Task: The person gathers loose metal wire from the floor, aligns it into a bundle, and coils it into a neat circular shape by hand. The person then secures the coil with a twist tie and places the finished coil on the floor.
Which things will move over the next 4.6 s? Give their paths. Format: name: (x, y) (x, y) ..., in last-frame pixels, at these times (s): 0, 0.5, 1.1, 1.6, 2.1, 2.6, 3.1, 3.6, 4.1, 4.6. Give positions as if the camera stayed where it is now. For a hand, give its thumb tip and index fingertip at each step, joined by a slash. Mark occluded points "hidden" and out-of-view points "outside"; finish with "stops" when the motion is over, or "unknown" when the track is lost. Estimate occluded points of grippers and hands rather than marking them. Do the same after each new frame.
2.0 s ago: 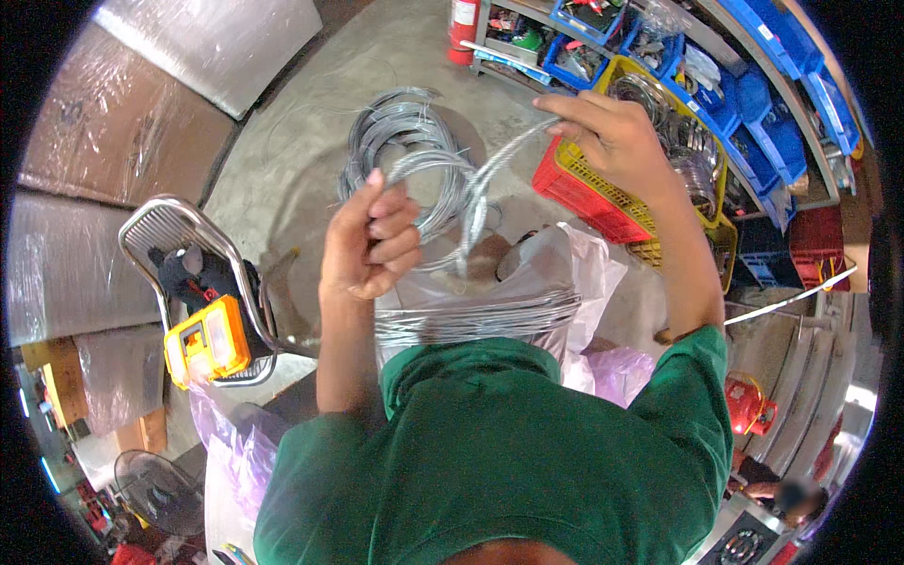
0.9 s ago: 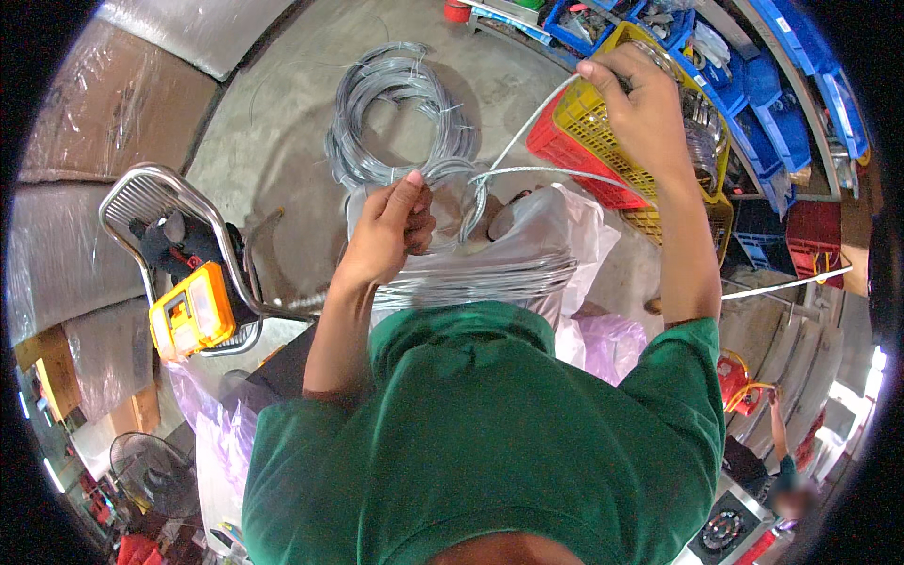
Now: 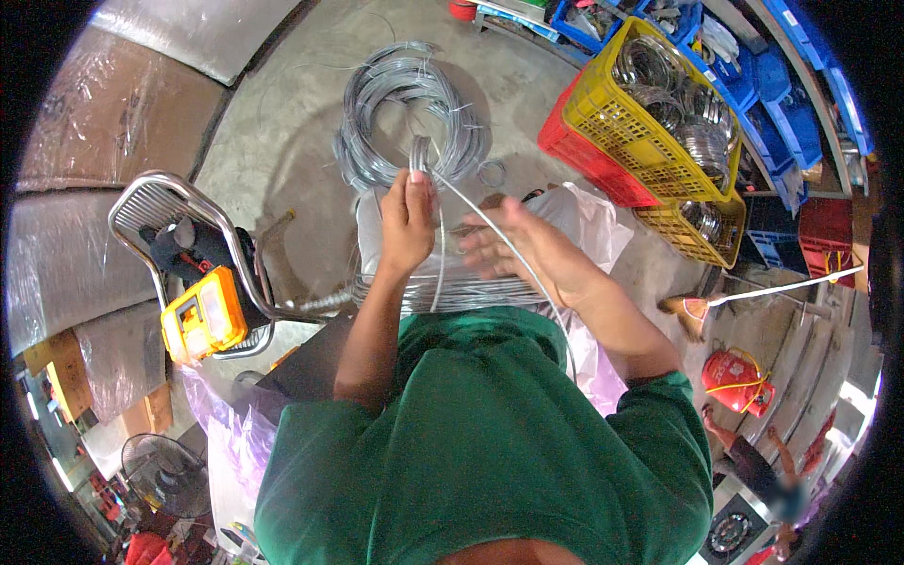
small silver wire coil: (421, 167) (333, 153) (385, 123) (434, 215) (357, 167) (329, 141) (442, 191) (452, 186) (382, 188) (343, 150)
left hand: (414, 172)/(429, 194) (292, 149)/(307, 161) (393, 132)/(405, 133) (449, 226)/(437, 230) (350, 163)/(374, 169) (316, 173)/(343, 175) (441, 217)/(445, 196) (414, 221)/(436, 234) (317, 200)/(361, 206) (283, 170)/(301, 178)
right hand: (498, 207)/(467, 222) (473, 279)/(483, 284) (463, 307)/(471, 299) (589, 205)/(570, 182) (538, 201)/(539, 186) (500, 237)/(496, 239) (463, 224)/(453, 205) (459, 165)/(441, 127) (505, 140)/(511, 158) (505, 185)/(492, 220)

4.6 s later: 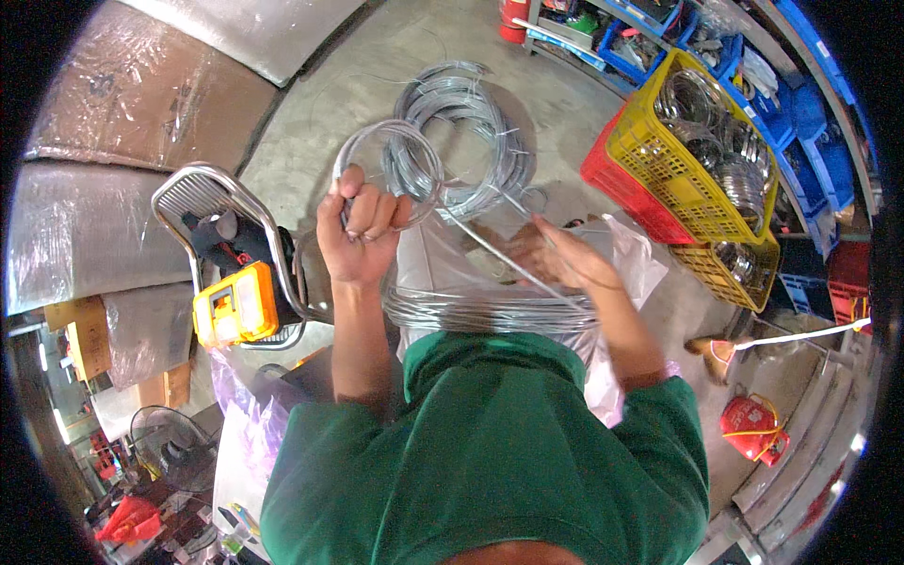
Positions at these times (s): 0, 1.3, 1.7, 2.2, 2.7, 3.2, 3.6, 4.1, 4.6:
small silver wire coil: (388, 172) (493, 208) (498, 200) (490, 224) (498, 236) (495, 248) (493, 242) (490, 263) (437, 216)
left hand: (331, 185)/(347, 195) (436, 236)/(447, 210) (461, 216)/(473, 207) (449, 240)/(468, 229) (445, 243)/(465, 232) (460, 259)/(464, 250) (475, 256)/(484, 251) (455, 220)/(487, 247) (387, 176)/(388, 217)
right hand: (543, 216)/(528, 248) (490, 178)/(485, 166) (488, 170)/(487, 154) (482, 193)/(480, 175) (498, 199)/(491, 189) (489, 218)/(486, 206) (491, 216)/(488, 200) (484, 233)/(478, 217) (526, 246)/(520, 209)

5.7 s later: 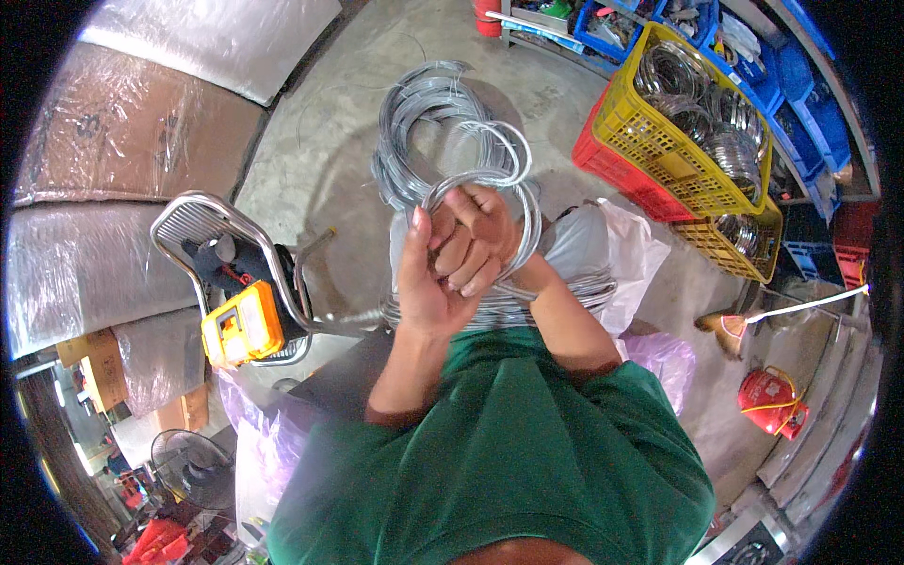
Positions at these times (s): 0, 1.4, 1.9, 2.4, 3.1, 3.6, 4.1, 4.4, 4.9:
small silver wire coil: (483, 219) (429, 191) (433, 198) (434, 196) (319, 178) (333, 156) (310, 171) (339, 154) (361, 149)
left hand: (400, 208)/(427, 249) (355, 189)/(373, 225) (381, 190)/(398, 216) (390, 189)/(409, 213) (266, 167)/(280, 189) (266, 176)/(287, 206) (239, 188)/(268, 202) (270, 174)/(303, 187) (306, 169)/(340, 147)
right hand: (451, 199)/(440, 205) (504, 135)/(506, 142) (492, 142)/(442, 155) (452, 214)/(437, 181) (592, 247)/(597, 251) (597, 226)/(590, 229) (613, 229)/(620, 221) (548, 261)/(555, 224) (471, 222)/(461, 219)

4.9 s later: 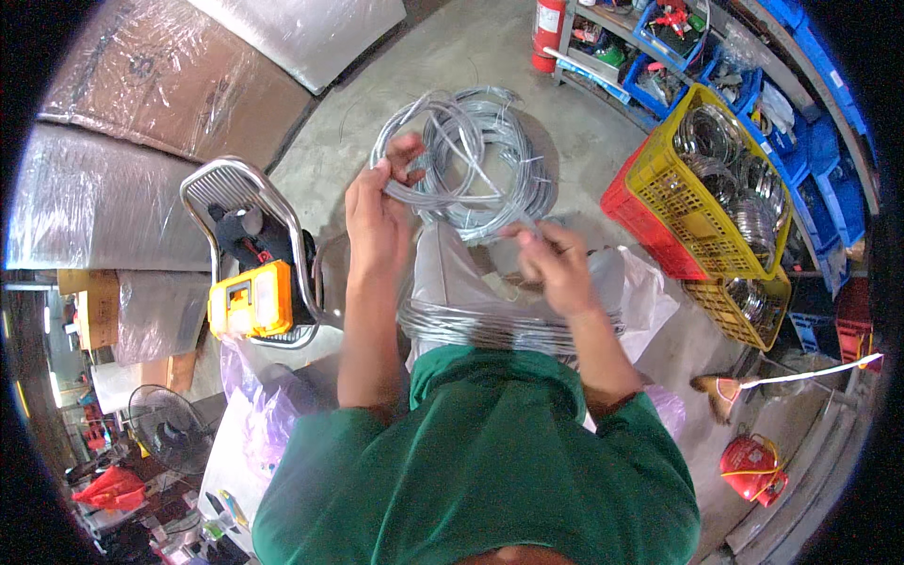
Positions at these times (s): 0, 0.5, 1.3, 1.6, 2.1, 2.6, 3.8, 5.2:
small silver wire coil: (428, 153) (446, 210) (481, 258) (464, 270) (386, 250) (509, 245) (507, 228) (504, 210)
left hand: (375, 157)/(408, 146) (387, 166)/(419, 207) (463, 209)/(480, 230) (473, 243)/(460, 227) (398, 227)/(383, 221) (504, 225)/(486, 235) (494, 208)/(478, 205) (475, 200)/(494, 218)
right hand: (514, 241)/(503, 237) (564, 239)/(566, 224) (614, 223)/(641, 205) (623, 216)/(639, 192) (663, 204)/(671, 201) (579, 195)/(564, 206) (503, 238)/(500, 221) (573, 222)/(563, 219)

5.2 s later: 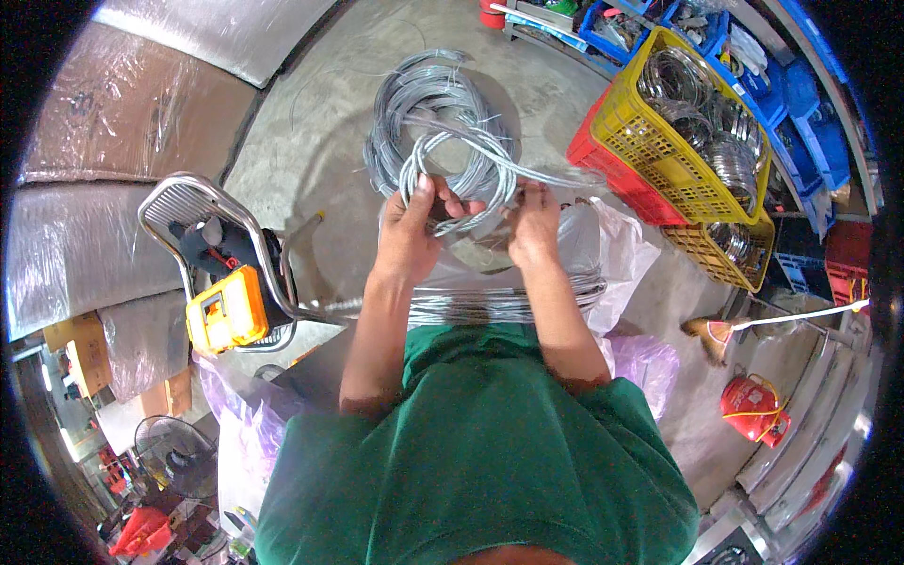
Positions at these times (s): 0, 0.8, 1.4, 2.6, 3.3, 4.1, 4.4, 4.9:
small silver wire coil: (456, 181) (457, 207) (401, 200) (424, 214) (418, 217) (426, 234) stops
left hand: (417, 177)/(442, 193) (424, 200)/(439, 207) (370, 201)/(385, 205) (412, 227)/(410, 230) (410, 232)/(416, 242) (428, 239)/(425, 246) (428, 242)/(424, 244) (422, 226)/(423, 233)
right hand: (535, 182)/(525, 180) (541, 159)/(514, 182) (538, 179)/(534, 171) (438, 209)/(432, 189) (458, 191)/(435, 190) (452, 209)/(448, 205) (455, 216)/(458, 209) (456, 195)/(447, 177)

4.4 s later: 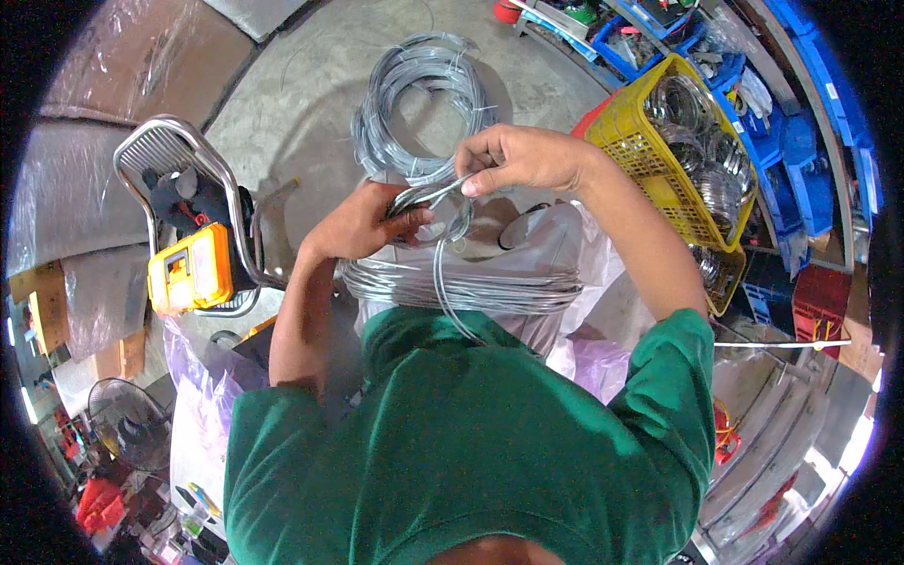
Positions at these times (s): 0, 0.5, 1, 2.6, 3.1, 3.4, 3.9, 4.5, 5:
small silver wire coil: (429, 209) (430, 204) (445, 199) (433, 187) (425, 207) (430, 229) (457, 212) (445, 212) (429, 217)
left hand: (428, 219)/(420, 220) (425, 202)/(422, 209) (436, 199)/(434, 208) (428, 196)/(424, 191) (390, 210)/(387, 206) (358, 195)/(390, 240) (393, 206)/(416, 236) (399, 192)/(424, 195) (409, 198)/(414, 203)
right hand: (465, 196)/(465, 190) (468, 176)/(462, 155) (473, 179)/(477, 156) (472, 236)/(462, 226) (532, 239)/(546, 234) (546, 208)/(557, 203) (554, 143)/(529, 169) (577, 132)/(568, 153) (565, 128)/(557, 153)

